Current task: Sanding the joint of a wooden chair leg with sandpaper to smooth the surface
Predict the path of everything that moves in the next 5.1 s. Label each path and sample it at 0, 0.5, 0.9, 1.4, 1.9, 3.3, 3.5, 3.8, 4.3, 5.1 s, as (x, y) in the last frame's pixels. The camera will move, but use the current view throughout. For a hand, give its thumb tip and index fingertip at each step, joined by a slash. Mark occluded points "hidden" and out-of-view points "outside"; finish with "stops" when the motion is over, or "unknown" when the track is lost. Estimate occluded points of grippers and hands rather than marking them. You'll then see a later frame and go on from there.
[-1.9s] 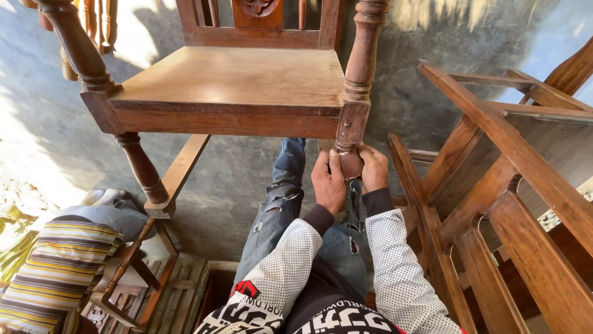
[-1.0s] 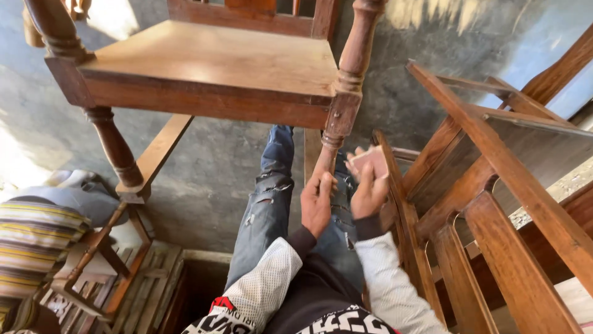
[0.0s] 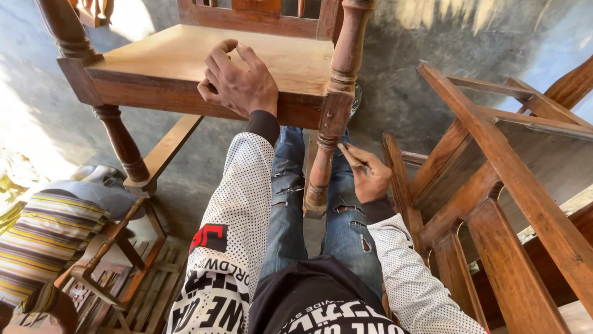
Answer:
wooden rocking chair with carved back: (232, 56) (240, 55) (243, 55) (238, 36) (248, 29) (267, 56) (269, 59) (269, 55) (259, 48) (267, 27)
folded reddish-brown sandpaper: (350, 156) (346, 155) (367, 170) (354, 181) (344, 149) hidden hidden hidden hidden (339, 133)
left hand: (242, 46)/(238, 45) (250, 45)/(248, 44) (272, 42)/(264, 42) (283, 43)/(277, 44) (277, 36)/(272, 39) (309, 67)/(306, 74) (310, 66)/(308, 74) (307, 64)/(306, 71) (299, 61)/(295, 66) (281, 41)/(282, 46)
right hand: (347, 159)/(350, 156) (346, 154)/(347, 146) (377, 157)/(383, 155) (376, 173)/(365, 153) (350, 133)/(346, 142) unknown

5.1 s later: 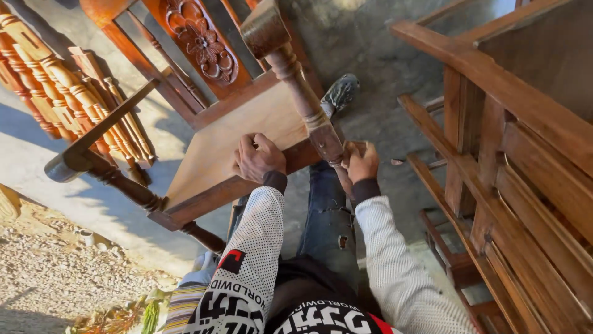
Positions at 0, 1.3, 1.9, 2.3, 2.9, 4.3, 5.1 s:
wooden rocking chair with carved back: (241, 139) (255, 129) (266, 128) (283, 126) (294, 113) (305, 100) (305, 97)
folded reddish-brown sandpaper: (353, 151) (357, 149) (337, 150) (337, 155) (336, 164) (344, 166) (345, 156)
left hand: (256, 137)/(259, 139) (254, 137)/(257, 141) (256, 134)/(258, 135) (208, 27)/(209, 24) (214, 21)/(234, 30) outside/(249, 7) outside
right hand: (348, 143)/(356, 146) (347, 146)/(353, 152) (332, 144)/(340, 145) (338, 189)/(338, 190) (335, 158)/(343, 160) (345, 158)/(345, 156) (346, 152)/(337, 166)

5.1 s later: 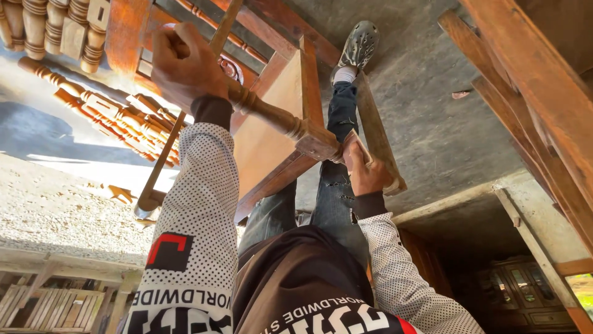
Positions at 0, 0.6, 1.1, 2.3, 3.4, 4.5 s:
wooden rocking chair with carved back: (271, 125) (259, 124) (231, 153) (269, 134) (280, 132) (281, 127)
folded reddish-brown sandpaper: (356, 148) (352, 148) (352, 132) hidden (354, 147) (353, 153)
left hand: (179, 27)/(190, 45) (191, 18)/(195, 47) (199, 29)/(206, 55) (197, 36)/(203, 56) (193, 34)/(202, 57) (200, 37)/(205, 57)
right hand: (353, 147)/(352, 159) (348, 146)/(350, 135) (353, 137)/(355, 135) (316, 200)/(316, 183) (357, 141)/(365, 150) (350, 142)/(355, 141)

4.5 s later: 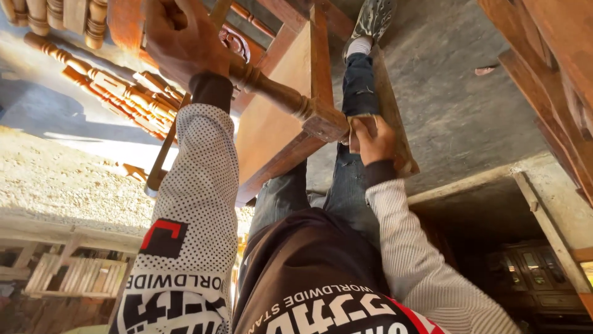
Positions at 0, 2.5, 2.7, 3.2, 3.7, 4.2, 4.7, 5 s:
wooden rocking chair with carved back: (276, 102) (265, 142) (255, 150) (257, 154) (264, 138) stops
folded reddish-brown sandpaper: (359, 133) (375, 121) (360, 148) (385, 132) (344, 145) (368, 128) (359, 130) (356, 138)
left hand: outside/(185, 20) (253, 41)/(236, 39) (268, 124)/(248, 118) (237, 164)/(235, 165) (325, 163)/(325, 148) (342, 141)/(355, 140) (338, 143)/(348, 144) (333, 142)/(346, 141)
right hand: (355, 121)/(361, 120) (371, 135)/(374, 115) (348, 165)/(345, 152) (371, 142)/(384, 127) (357, 148)/(334, 145) (367, 109)/(382, 114) (366, 98)/(384, 106) (363, 111)/(374, 122)

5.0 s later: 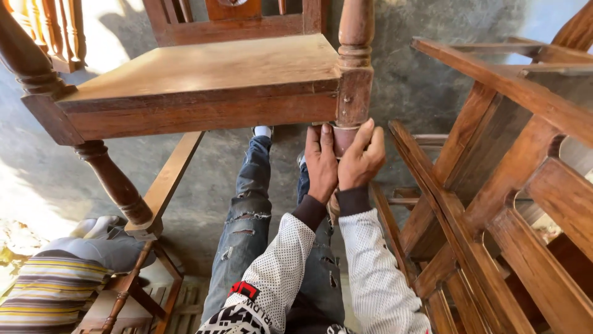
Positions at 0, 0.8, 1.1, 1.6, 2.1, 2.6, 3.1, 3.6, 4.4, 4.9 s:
folded reddish-brown sandpaper: (345, 139) (349, 137) (350, 132) (313, 161) (351, 147) (358, 138) (347, 138) (332, 136) (346, 149) (333, 145)
left hand: (331, 124)/(335, 135) (333, 124)/(340, 134) (333, 122)/(339, 127) (313, 140)/(314, 138) (342, 139)/(342, 151) (337, 114)/(345, 123) (335, 115)/(343, 119) (326, 114)/(338, 112) (335, 127)/(345, 131) (324, 126)/(335, 128)
right hand: (371, 119)/(362, 137) (374, 115)/(362, 127) (375, 112)/(364, 127) (324, 144)/(325, 166) (362, 137)/(361, 149) (364, 124)/(362, 146) (354, 127)/(354, 143) (329, 134)/(334, 156) (348, 147)/(350, 170) (336, 138)/(336, 158)

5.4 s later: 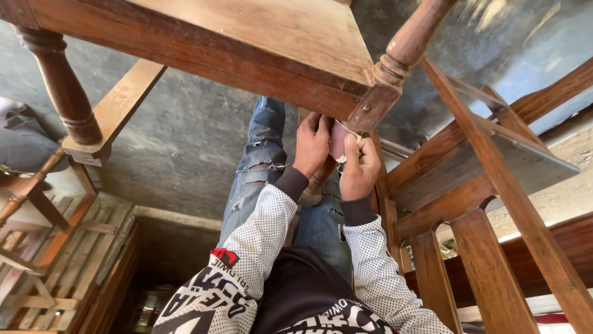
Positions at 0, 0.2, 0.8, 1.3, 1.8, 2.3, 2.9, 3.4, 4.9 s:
wooden rocking chair with carved back: (252, 26) (252, 26) (252, 26) (245, 24) (247, 26) (263, 37) stops
folded reddish-brown sandpaper: (342, 142) (347, 145) (372, 182) (392, 170) (352, 168) (336, 160) (336, 160) (340, 158) (314, 143)
left hand: (322, 117)/(333, 118) (329, 118)/(338, 119) (360, 172)/(352, 189) (361, 162)/(341, 140) (322, 140)/(337, 129) (322, 142)/(320, 158) (323, 139)/(318, 159) (324, 139)/(321, 160) (314, 117)/(313, 136)
right hand: (349, 139)/(348, 159) (359, 141)/(355, 161) (374, 177)/(378, 174) (384, 170)/(399, 163) (352, 172)/(352, 160) (343, 162)/(329, 142) (335, 158)/(333, 138) (338, 160)/(332, 137) (321, 141)/(312, 118)

